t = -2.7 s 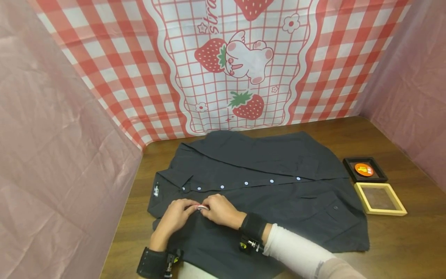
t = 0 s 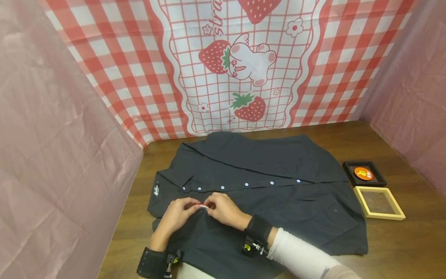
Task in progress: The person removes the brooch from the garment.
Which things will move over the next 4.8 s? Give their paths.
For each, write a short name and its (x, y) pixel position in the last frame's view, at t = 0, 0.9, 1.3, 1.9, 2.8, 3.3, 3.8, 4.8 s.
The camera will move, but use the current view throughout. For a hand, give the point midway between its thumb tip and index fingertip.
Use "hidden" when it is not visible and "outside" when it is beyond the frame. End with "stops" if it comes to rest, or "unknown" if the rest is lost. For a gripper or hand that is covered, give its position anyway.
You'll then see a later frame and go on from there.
right hand: (210, 208) (211, 203) (213, 202) stops

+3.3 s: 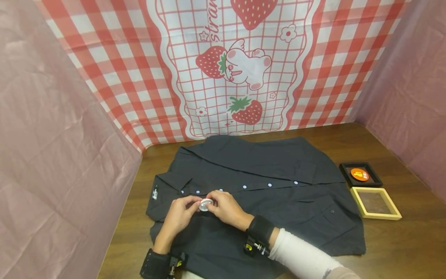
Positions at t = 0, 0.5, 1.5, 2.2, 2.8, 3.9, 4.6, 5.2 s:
round red and gold brooch: (206, 205) (207, 203) (207, 204) (208, 204) (209, 204) (213, 211) (218, 206) (222, 205)
left hand: (206, 201) (207, 201) (208, 201) (208, 203) (209, 202) (212, 208) stops
right hand: (211, 202) (211, 201) (211, 202) (211, 205) (211, 207) (214, 211) (220, 207) (223, 205)

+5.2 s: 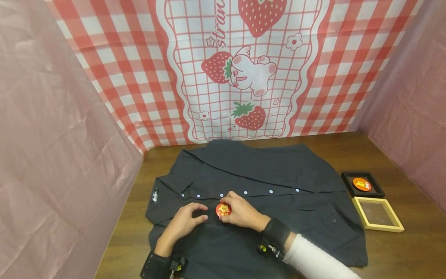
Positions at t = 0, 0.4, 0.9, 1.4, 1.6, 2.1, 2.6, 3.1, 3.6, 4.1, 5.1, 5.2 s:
round red and gold brooch: (223, 210) (225, 210) (229, 207) (233, 205) (235, 203) (242, 200) (248, 197) (256, 194) (262, 193) (268, 194) (281, 193) (282, 194)
left hand: (212, 212) (212, 212) (212, 212) (211, 210) (210, 209) (210, 208) (211, 208) (210, 207) (211, 207) (210, 207) (208, 201) (209, 203)
right hand: (224, 210) (226, 210) (229, 207) (233, 204) (235, 203) (241, 200) (247, 197) (254, 194) (261, 193) (266, 193) (280, 193) (282, 193)

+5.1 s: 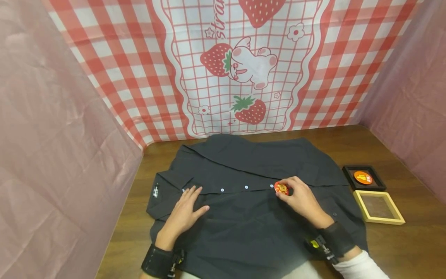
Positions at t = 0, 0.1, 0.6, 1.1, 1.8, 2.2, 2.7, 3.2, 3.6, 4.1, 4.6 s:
round red and gold brooch: (282, 188) (283, 189) (289, 190) (295, 189) (307, 189) (315, 189) (327, 190) (336, 191) (347, 191) (356, 194) (365, 198)
right hand: (281, 188) (283, 188) (289, 189) (295, 188) (307, 188) (315, 188) (326, 189) (335, 190) (345, 189) (354, 192) (365, 195)

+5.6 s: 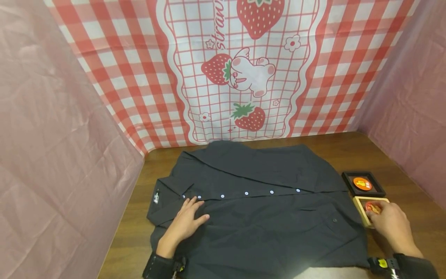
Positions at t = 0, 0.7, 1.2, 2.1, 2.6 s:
right hand: (374, 206) (372, 210) (374, 210) (369, 204) (363, 196)

